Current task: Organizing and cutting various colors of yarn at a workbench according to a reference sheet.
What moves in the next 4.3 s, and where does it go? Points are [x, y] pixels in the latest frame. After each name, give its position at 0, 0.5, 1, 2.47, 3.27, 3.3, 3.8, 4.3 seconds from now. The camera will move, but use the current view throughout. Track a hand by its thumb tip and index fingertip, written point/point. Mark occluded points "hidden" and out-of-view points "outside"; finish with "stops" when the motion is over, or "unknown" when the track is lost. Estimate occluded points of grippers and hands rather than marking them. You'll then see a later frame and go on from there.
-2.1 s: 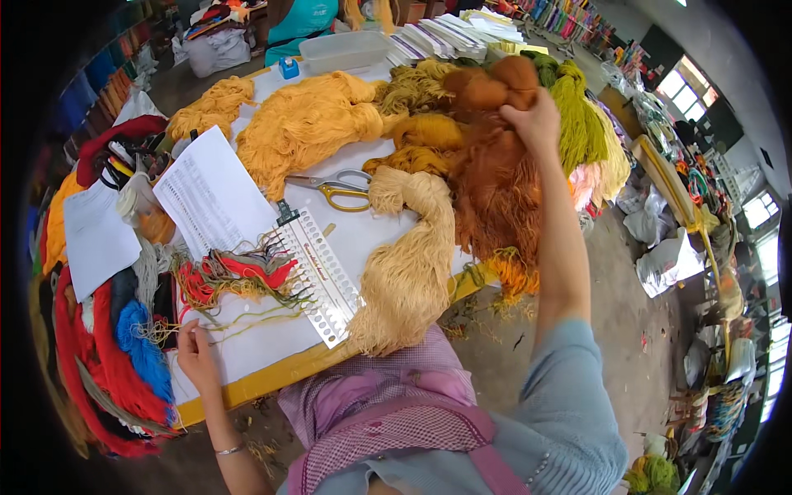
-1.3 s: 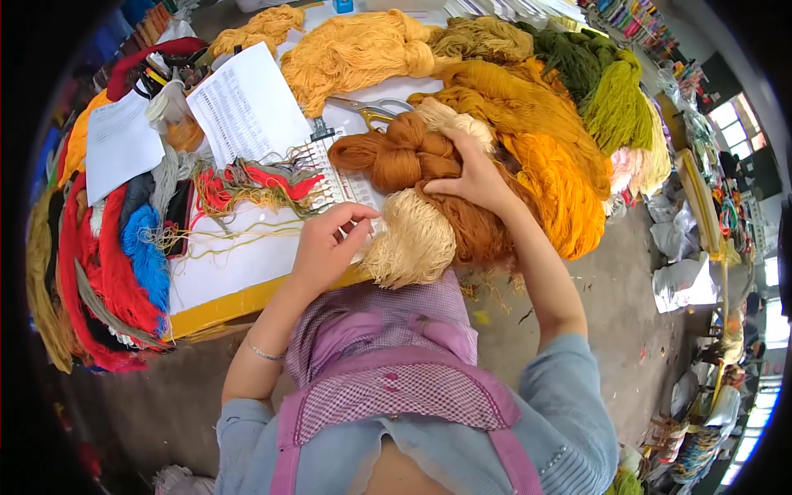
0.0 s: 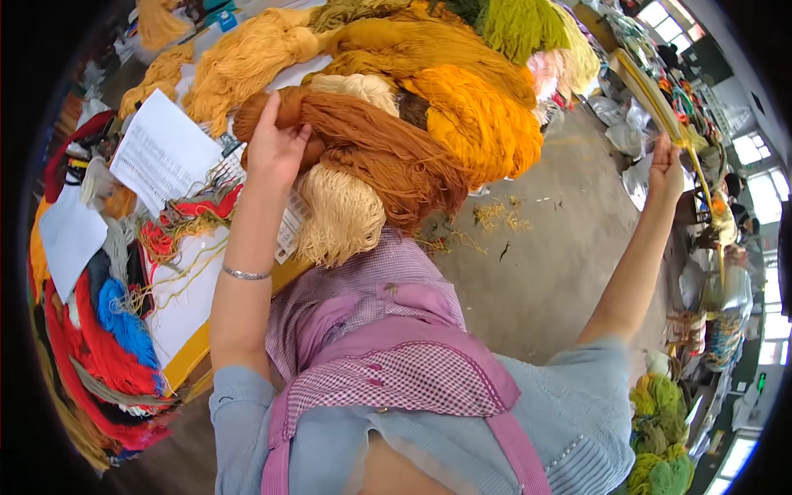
rust-brown yarn bundle: [359, 146] [364, 149] [363, 153] [348, 144] [349, 153] [350, 154] [343, 147] [341, 144]
brown yarn strand: hidden hidden hidden [380, 149] hidden hidden hidden [367, 158]
left hand: [276, 92]/[285, 92] [268, 107]/[280, 105] [277, 107]/[283, 106] [293, 116]/[315, 101] [293, 141]/[308, 115] [290, 146]/[303, 117] [308, 157]/[309, 123] [296, 148]/[298, 120]

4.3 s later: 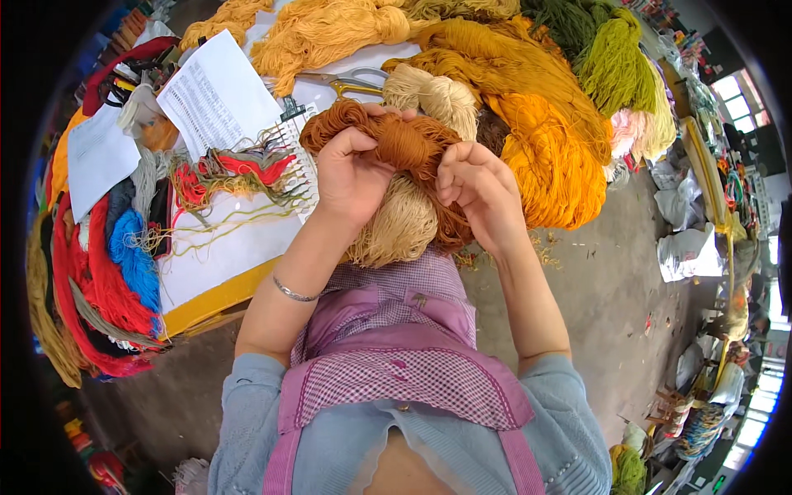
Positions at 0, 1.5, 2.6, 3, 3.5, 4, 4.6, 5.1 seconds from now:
brown yarn strand: [441, 176] [443, 264] [327, 233] [328, 236] [282, 264] [299, 241] [281, 244] [293, 224]
left hand: [367, 140]/[377, 110] [433, 225]/[451, 216] [307, 223]/[331, 213] [312, 230]/[330, 220] [232, 234]/[245, 237] [286, 222]/[299, 227] [263, 221]/[272, 220] [284, 216]/[292, 219]
right hand: [454, 164]/[443, 159] [461, 275]/[459, 279] [336, 236]/[335, 232] [342, 235]/[340, 234] [330, 212]/[331, 210] [316, 226]/[319, 215] [301, 231]/[305, 214] [307, 226]/[309, 210]

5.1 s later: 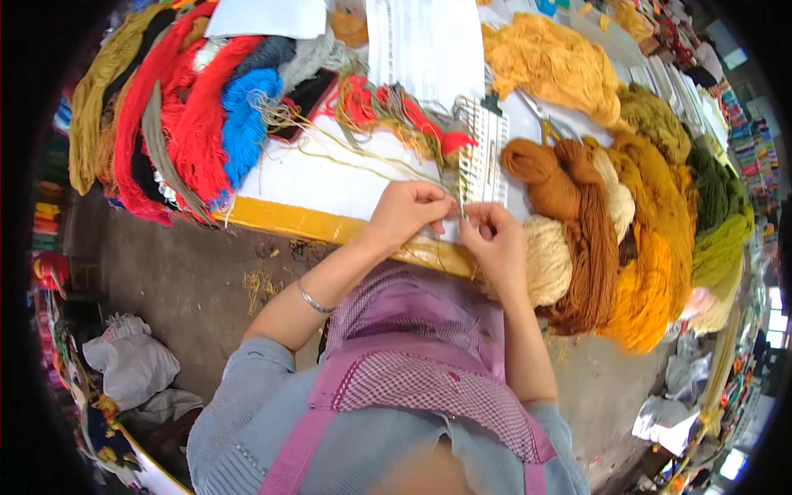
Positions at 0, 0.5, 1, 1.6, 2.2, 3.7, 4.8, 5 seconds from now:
brown yarn strand: [455, 217] [465, 223] [370, 171] stops
knotted mustard yarn skein: [653, 186] [653, 186] [653, 186] [653, 186] [653, 186] [653, 186] [706, 184] [749, 268]
looped mustard yarn hank: [639, 196] [639, 196] [639, 196] [639, 196] [639, 196] [639, 196] [669, 198] [708, 219]
left hand: [448, 201]/[451, 209] [466, 215]/[468, 223] [207, 154]/[227, 134] [404, 238]/[413, 256] [453, 214]/[463, 216] [435, 192]/[428, 196] [313, 127]/[324, 125] [327, 124]/[337, 123]
right hand: [463, 226]/[470, 213] [455, 228]/[482, 201] [443, 227]/[465, 202] [657, 288]/[645, 302] [485, 219]/[488, 218] [463, 228]/[488, 202] [713, 216]/[727, 220] [762, 270]/[776, 281]

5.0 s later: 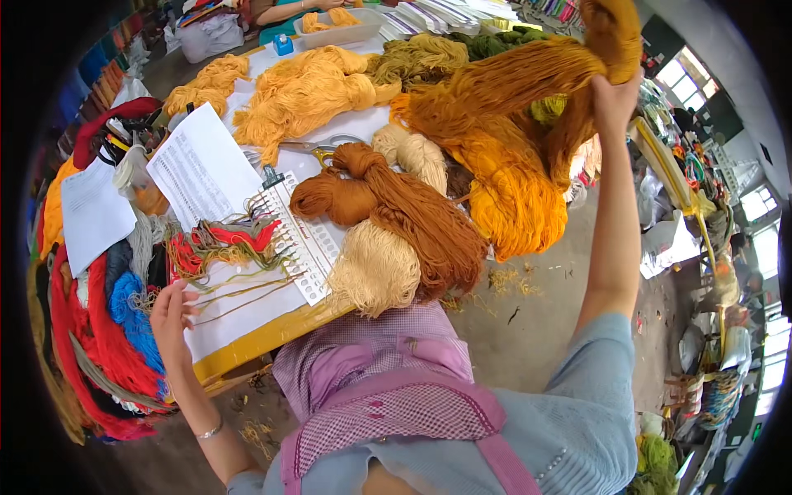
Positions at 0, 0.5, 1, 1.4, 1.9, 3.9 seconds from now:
knotted mustard yarn skein: [588, 80] [689, 161] [416, 190] [391, 221] [387, 214] [387, 214]
looped mustard yarn hank: [507, 87] [587, 234] [365, 329] [233, 406] [217, 398] [201, 384]
thin ochre yarn skein: hidden [513, 127] [513, 127] [513, 127] [464, 90] [639, 256]
left hand: [177, 287]/[184, 281] [387, 312]/[370, 229] [308, 367]/[315, 308] [183, 415]/[187, 349] [139, 412]/[144, 381] [142, 384]/[139, 367]
right hand: [597, 69]/[622, 62] [729, 148]/[720, 118] [447, 191]/[424, 161] [426, 133]/[428, 145] [466, 104]/[476, 91] unknown

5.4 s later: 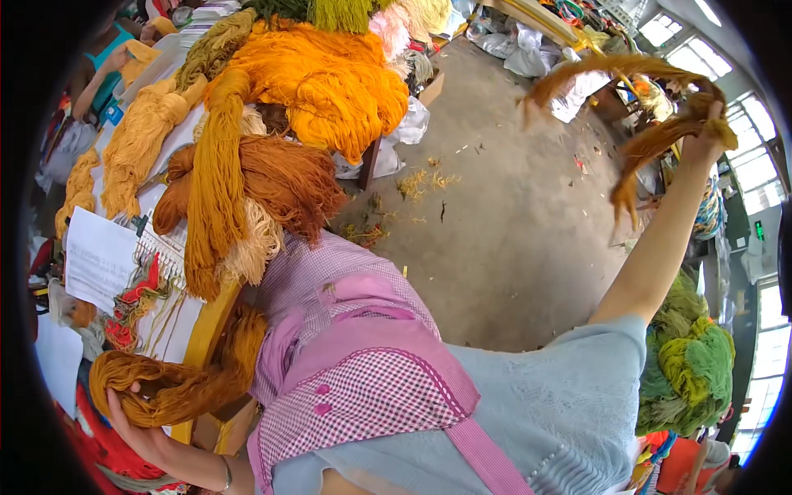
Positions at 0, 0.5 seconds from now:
thin ochre yarn skein: [656, 105] [691, 116]

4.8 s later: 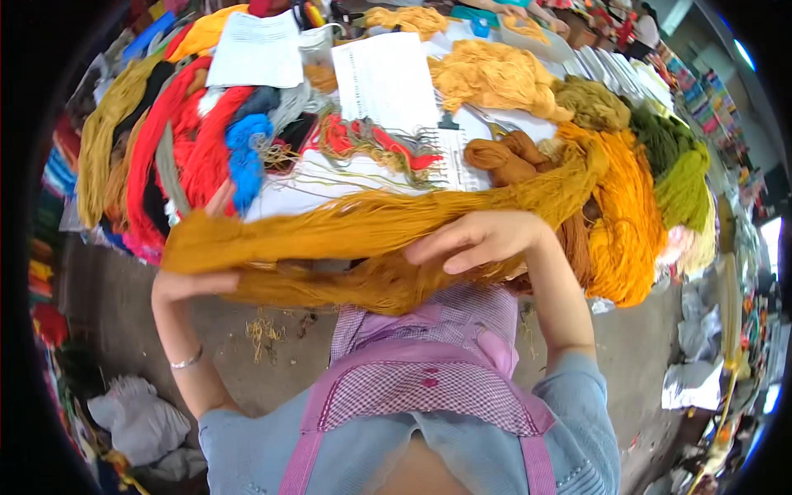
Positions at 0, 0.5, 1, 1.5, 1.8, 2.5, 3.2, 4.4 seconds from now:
looped mustard yarn hank: [266, 254] [245, 240] [252, 228] [258, 189] [254, 194] [284, 170] [349, 218] [342, 237]
gold-handled scissors: [494, 126] [494, 129] [512, 128] [559, 51] [487, 117] [355, 230] [399, 230] [388, 192]
left hand: [226, 275]/[222, 188] [173, 194]/[235, 153] [223, 178]/[253, 158] [199, 131]/[249, 121] [182, 136]/[253, 107] [317, 128]/[304, 88] [369, 212]/[383, 211] [373, 226]/[384, 246]
right hand: [454, 259]/[429, 248] [504, 146]/[514, 138] [523, 141]/[531, 127] [534, 67]/[551, 71] [465, 121]/[458, 134] [401, 207]/[317, 276] [407, 231]/[380, 268] [391, 191]/[347, 233]

